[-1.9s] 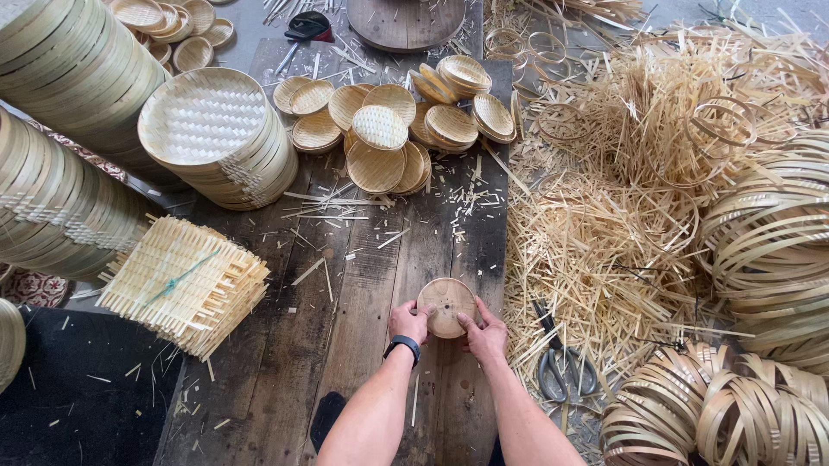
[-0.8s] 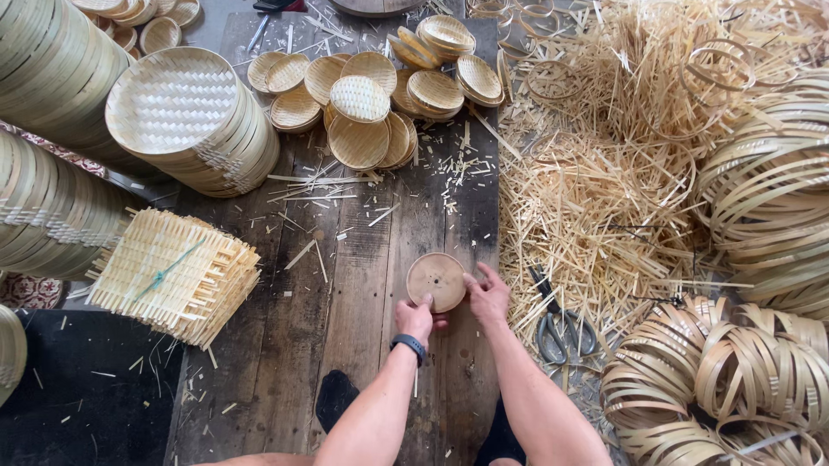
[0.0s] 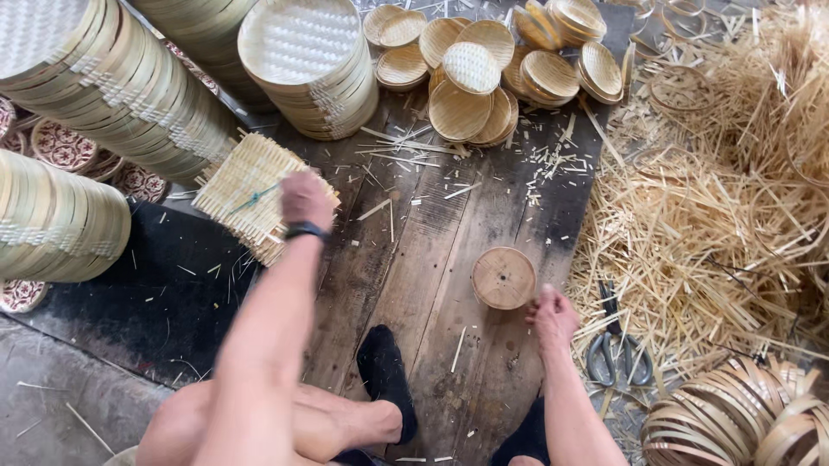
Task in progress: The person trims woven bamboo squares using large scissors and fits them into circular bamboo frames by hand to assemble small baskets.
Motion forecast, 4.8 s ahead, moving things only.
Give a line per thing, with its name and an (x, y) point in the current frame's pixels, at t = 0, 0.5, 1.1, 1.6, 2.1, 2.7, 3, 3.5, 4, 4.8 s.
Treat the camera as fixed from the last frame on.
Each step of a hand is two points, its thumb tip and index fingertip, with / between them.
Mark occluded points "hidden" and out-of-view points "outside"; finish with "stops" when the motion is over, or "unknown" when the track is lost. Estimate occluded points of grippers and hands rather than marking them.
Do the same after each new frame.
large metal scissors: (615, 343) (611, 331) (638, 326) (305, 246) (562, 288) (614, 344) (608, 358) stops
green string: (253, 199) (267, 189) (254, 214) (246, 222) (189, 309) (206, 300) (215, 296) (231, 288) stops
woven bamboo square: (254, 189) (254, 189) (254, 189) (254, 189) (254, 189) (254, 189) (248, 194) (265, 94) (495, 279) (489, 266)
left hand: (317, 186)/(316, 180) (254, 200)/(246, 206) (262, 214)/(265, 224) (263, 212)/(269, 219) (163, 273)/(145, 261) (280, 225)/(267, 205) (269, 226)/(290, 224) (253, 116)/(258, 124) (484, 319)/(484, 295) (442, 250)/(451, 253)
right hand: (543, 289)/(542, 290) (601, 363)/(636, 358) (640, 357)/(632, 340) (294, 254)/(311, 278) (536, 291)/(562, 294) (590, 333)/(606, 331) (556, 317)/(562, 313) (545, 298)/(541, 300) (519, 286)/(524, 280) (539, 280)/(542, 283)

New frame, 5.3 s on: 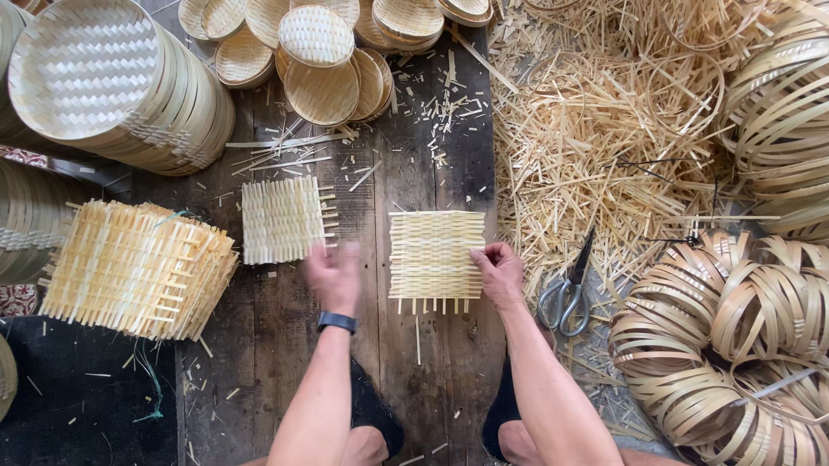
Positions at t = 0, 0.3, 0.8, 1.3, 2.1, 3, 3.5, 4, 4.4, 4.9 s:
thin bamboo ring: hidden hidden hidden hidden hidden outside (635, 268) (533, 317) (498, 344) (446, 253)
bundle of small bamboo rings on a white strap: (771, 311) (771, 311) (771, 311) (771, 311) (803, 310) (822, 320) (802, 307) stops
left hand: (354, 246)/(319, 245) (405, 259)/(398, 258) (402, 262)/(391, 264) (400, 244)/(369, 241) (400, 239)/(377, 225) (477, 246)/(467, 228) (524, 258)/(555, 247) (454, 255)/(485, 267) (440, 228)/(449, 293) (391, 225)/(407, 239)
right hand: (473, 250)/(481, 250) (469, 252)/(478, 252) (470, 255)/(480, 256) outside outside outside (771, 262)/(720, 288) (518, 274)/(512, 260) (476, 282)/(472, 277) (507, 231)/(483, 248)

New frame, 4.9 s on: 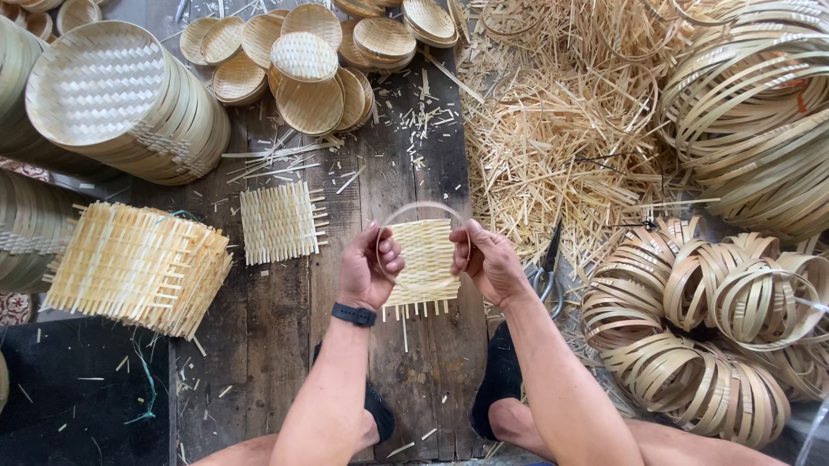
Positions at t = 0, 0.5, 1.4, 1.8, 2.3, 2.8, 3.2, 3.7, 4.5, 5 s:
woven bamboo square: (420, 263) (420, 263) (420, 263) (420, 263) (420, 263) (426, 251) (426, 251) (426, 256) (418, 262) (428, 232)
thin bamboo ring: (422, 243) (427, 268) (413, 265) (413, 266) (414, 268) (421, 261) (423, 260) (422, 263) (418, 266) (423, 231)
left hand: (373, 221)/(388, 233) (394, 230)/(384, 251) (381, 265)/(375, 264) (385, 267)/(377, 264) (384, 268)/(379, 265) (419, 234)/(419, 226) (416, 230)/(417, 225) (416, 231)/(418, 225) (413, 230)/(411, 235) (415, 257)/(413, 257)
right hand: (473, 220)/(454, 237) (451, 230)/(469, 251) (443, 255)/(445, 250) (443, 258)/(447, 252) (443, 259)/(448, 253) (414, 282)/(415, 304) (418, 289)/(418, 300) (417, 292)/(417, 306) (431, 239)/(438, 251) (558, 266)/(570, 261)

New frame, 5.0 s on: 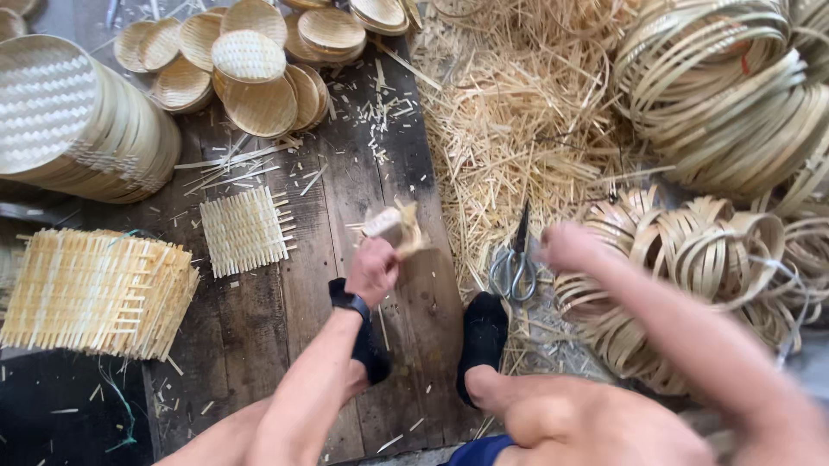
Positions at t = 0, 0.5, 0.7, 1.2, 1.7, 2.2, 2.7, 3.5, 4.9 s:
round wooden mold with block handle: (386, 228) (404, 251) (403, 244) (408, 255) (409, 251) (422, 239) (427, 239) (429, 248) (417, 250)
large metal scissors: (516, 261) (520, 267) (520, 267) (497, 269) (489, 272) (489, 254) (479, 243) (484, 237) (478, 241)
woven bamboo square: (404, 233) (410, 241) (412, 238) (412, 243) (411, 238) (420, 226) (425, 225) (427, 235) (412, 235)
thin bamboo ring: (399, 233) (400, 251) (401, 246) (410, 256) (409, 253) (422, 240) (426, 238) (427, 248) (416, 249)
left hand: (394, 260)/(392, 260) (415, 262)/(402, 225) (413, 254)/(399, 220) (427, 248)/(388, 246) (431, 247)/(385, 243) (444, 242)/(404, 227) (445, 250)/(422, 222) (427, 264)/(435, 234) (437, 262)/(418, 232)
right hand: (538, 254)/(549, 247) (512, 297)/(532, 285) (509, 297)/(530, 288) (478, 286)/(481, 293) (484, 286)/(507, 285) (497, 263)/(511, 259) (493, 256)/(506, 240) (490, 255)/(509, 233) (493, 248)/(502, 241)

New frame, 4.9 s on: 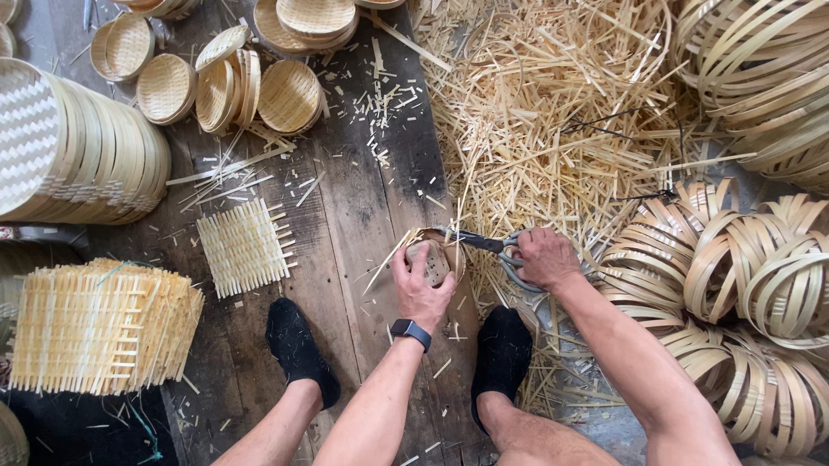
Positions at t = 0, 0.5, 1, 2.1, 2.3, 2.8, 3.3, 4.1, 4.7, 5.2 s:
round wooden mold with block handle: (427, 260) (430, 264) (433, 265) (434, 273) (434, 274) (450, 291) (445, 280) (440, 293) (443, 309) (460, 304)
large metal scissors: (500, 246) (496, 246) (488, 247) (503, 250) (540, 232) stops
woven bamboo square: (422, 243) (426, 246) (428, 248) (432, 267) (434, 273) (447, 286) (444, 288) (431, 285) (433, 296) (372, 292)
thin bamboo ring: (427, 259) (430, 264) (432, 266) (430, 272) (434, 273) (447, 286) (444, 285) (431, 285) (433, 296) (372, 292)
left hand: (449, 277)/(426, 243) (443, 279)/(421, 241) (436, 286)/(428, 244) (435, 299)/(453, 270) (418, 250)/(395, 233) (431, 264)/(426, 260) (418, 258)/(418, 260) (425, 305)/(419, 285) (418, 287)/(419, 275) (358, 246)/(363, 249)
right hand: (519, 254)/(529, 245) (510, 259)/(525, 246) (505, 262)/(520, 248) (527, 255)/(535, 258) (538, 256)/(564, 244) (469, 267)/(470, 266) (474, 276)/(467, 280) (451, 304)/(464, 276) (441, 320)/(457, 292) (481, 307)/(475, 290)

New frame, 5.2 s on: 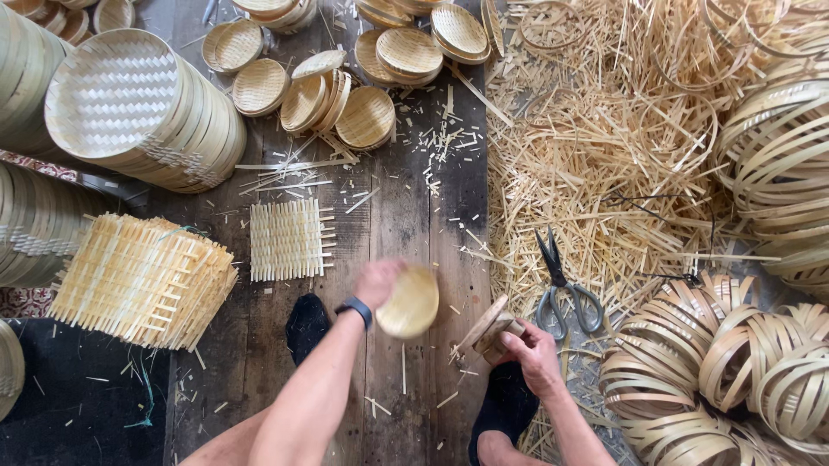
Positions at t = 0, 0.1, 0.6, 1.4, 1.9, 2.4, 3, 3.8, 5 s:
round wooden mold with block handle: (487, 329) (491, 332) (455, 323) (443, 307) (450, 295) hidden hidden hidden hidden
woven bamboo square: (407, 302) (382, 206) hidden hidden hidden hidden hidden hidden hidden
woven bamboo square: (288, 239) (288, 239) (288, 239) (288, 242) (429, 303) (447, 304) (443, 297) (460, 294) (460, 294)
thin bamboo ring: (407, 302) (382, 206) hidden hidden hidden hidden hidden hidden hidden
bundle of small bamboo rings on a white strap: (769, 370) (769, 370) (769, 370) (769, 370) (769, 370) (769, 370) (769, 370) outside outside
left hand: (401, 257)/(402, 263) (330, 209)/(356, 211) (444, 302)/(442, 299) (334, 263)/(334, 258) (417, 234)/(415, 237) (419, 310)/(405, 299) (418, 306)/(408, 292) (388, 273)/(373, 264) (593, 407)/(592, 368)
right hand: (507, 336)/(500, 321) (508, 337)/(502, 323) (487, 311)/(467, 311) (470, 324)/(465, 319) (444, 360)/(464, 292) (464, 321)/(473, 307) (479, 304)/(487, 297) outside outside

